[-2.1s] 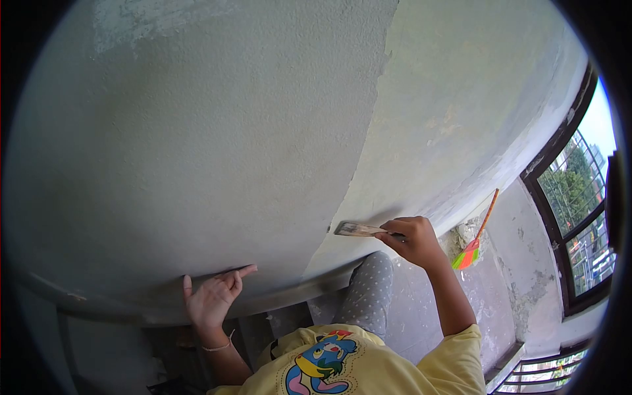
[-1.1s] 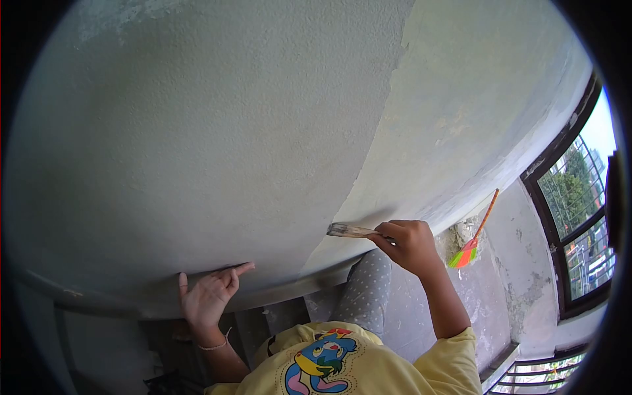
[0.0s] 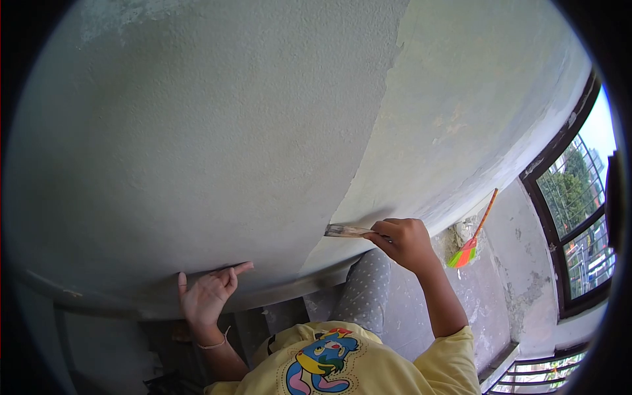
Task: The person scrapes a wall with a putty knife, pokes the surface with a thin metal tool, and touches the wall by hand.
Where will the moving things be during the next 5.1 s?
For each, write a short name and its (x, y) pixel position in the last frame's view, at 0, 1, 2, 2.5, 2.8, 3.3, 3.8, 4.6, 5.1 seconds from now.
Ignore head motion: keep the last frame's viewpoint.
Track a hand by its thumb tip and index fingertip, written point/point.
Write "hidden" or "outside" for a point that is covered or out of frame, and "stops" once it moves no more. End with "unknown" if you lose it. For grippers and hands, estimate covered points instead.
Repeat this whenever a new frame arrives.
metal putty knife: (357, 232) (354, 234) (360, 230) (360, 229) (357, 231) (357, 233) (341, 270) (355, 244) (353, 249)
right hand: (369, 238)/(380, 237) (366, 236)/(380, 235) (372, 233)/(383, 232) (370, 233)/(382, 231) (367, 234)/(380, 232) (366, 236)/(380, 236) (354, 279)/(363, 280) (375, 251)/(371, 241) (369, 269)/(359, 243)

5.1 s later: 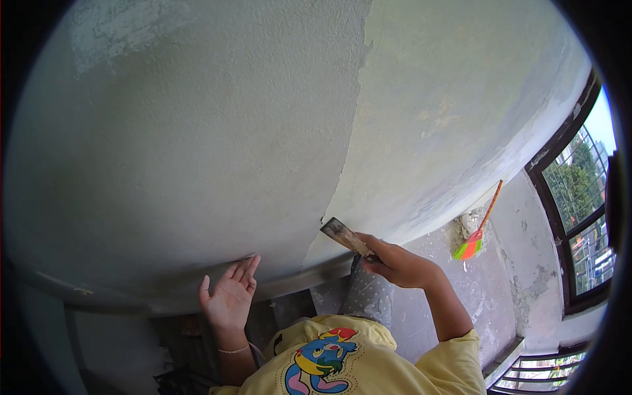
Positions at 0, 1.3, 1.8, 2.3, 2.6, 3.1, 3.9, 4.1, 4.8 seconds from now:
metal putty knife: (352, 241) (336, 265) (337, 260) (323, 253) (325, 245) (329, 229) (332, 235) (332, 235) (371, 232)
left hand: (203, 273)/(243, 256) (209, 266)/(245, 258) (201, 266)/(244, 254) (204, 266)/(246, 255) (203, 268)/(246, 257) (197, 263)/(244, 254) stops
right hand: (368, 260)/(358, 235) (332, 283)/(329, 247) (340, 289)/(338, 252) (315, 262)/(328, 244) (317, 252)/(329, 235) (319, 240)/(331, 221) (327, 250)/(330, 231) (328, 252)/(330, 230) (381, 245)/(366, 231)

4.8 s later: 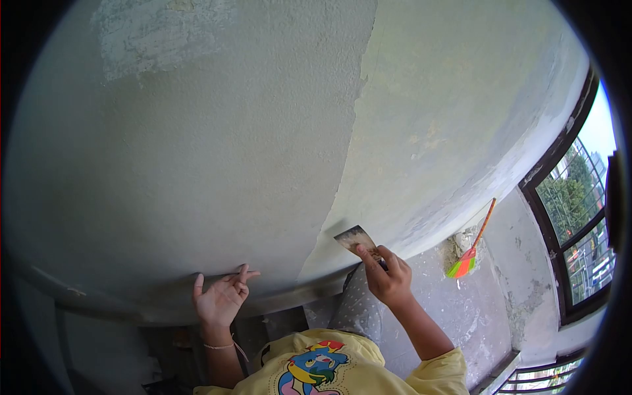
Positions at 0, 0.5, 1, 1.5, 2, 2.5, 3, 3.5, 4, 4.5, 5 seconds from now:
metal putty knife: (364, 248) (352, 238) (349, 243) (323, 254) (344, 226) (334, 258) (336, 241) (347, 224) (351, 225) (344, 220) (348, 220)
right hand: (374, 261)/(359, 247) (375, 248)/(345, 235) (355, 260)/(349, 241) (315, 268)/(323, 249) (330, 238)/(345, 217) (328, 269)/(333, 254) (330, 257)/(332, 236) (343, 247)/(343, 220) (347, 244)/(349, 219) (341, 243)/(341, 214) (346, 245)/(347, 215)

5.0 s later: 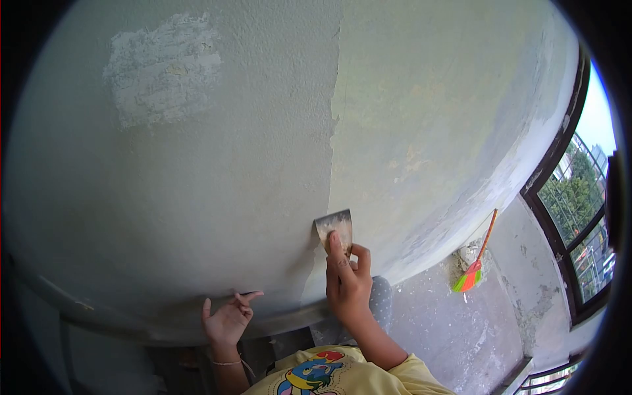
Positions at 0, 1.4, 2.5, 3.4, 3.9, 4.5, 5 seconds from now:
metal putty knife: (338, 240) (338, 181) (367, 241) (378, 214) (398, 213) (403, 216) (385, 202)
left hand: (205, 296)/(248, 290) (209, 303)/(250, 292) (203, 274)/(149, 242) unknown
right hand: (338, 263)/(335, 236) (354, 218)/(324, 176) (361, 264)/(364, 233) (368, 241)/(380, 201) (383, 236)/(402, 197) (389, 242)/(406, 202) (374, 230)/(386, 189)

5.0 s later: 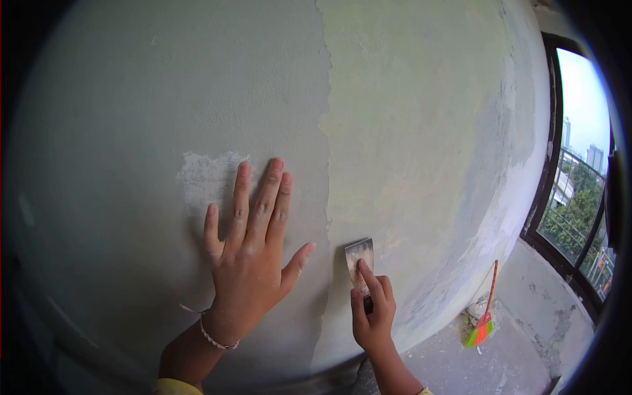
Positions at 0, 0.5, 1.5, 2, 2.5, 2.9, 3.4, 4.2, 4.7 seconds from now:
metal putty knife: (362, 272) (358, 271) (367, 280) (367, 281) (367, 279) (371, 283) (379, 287) (413, 283) (430, 272)
left hand: (305, 244)/(283, 179) (267, 216)/(294, 177) (284, 232)/(301, 206) (292, 232)/(307, 200) (261, 237)/(261, 198) (255, 221)/(239, 175) (275, 199)/(278, 148) (382, 189)/(402, 177) (439, 177)/(445, 177)
right hand: (356, 291)/(362, 263) (349, 285)/(356, 261) (357, 295)/(367, 271) (357, 297)/(367, 273) (359, 294)/(365, 271) (363, 298)/(370, 276) (371, 302)/(381, 283) (409, 292)/(417, 276) (424, 281)/(433, 265)

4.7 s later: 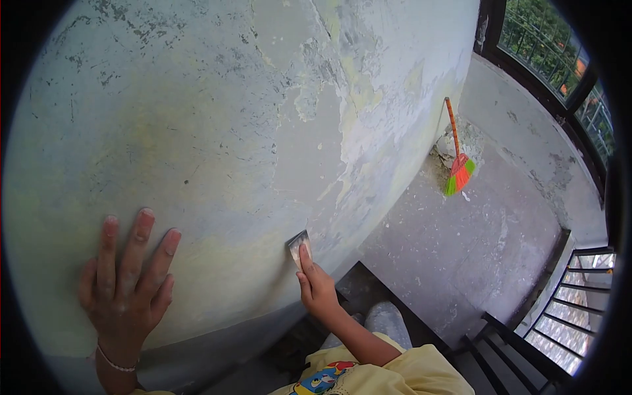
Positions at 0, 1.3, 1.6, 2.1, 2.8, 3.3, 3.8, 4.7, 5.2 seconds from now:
metal putty knife: (302, 258) (307, 258) (306, 257) (310, 257) (321, 258) (312, 254) (308, 259) (312, 253) (315, 249)
left hand: (154, 270)/(168, 234) (157, 280)/(171, 246) (160, 279)/(173, 245) (160, 286)/(173, 252) (162, 284)/(173, 252) (163, 286)/(172, 254) (163, 285)/(171, 255) (164, 286)/(172, 260) (160, 281)/(172, 255)
right hand: (298, 275)/(301, 248) (297, 273)/(306, 243) (300, 271)/(312, 243) (307, 270)/(309, 242) (319, 271)/(325, 242) (313, 266)/(315, 238) (304, 272)/(316, 241) (305, 266)/(318, 236) (315, 262)/(317, 234)

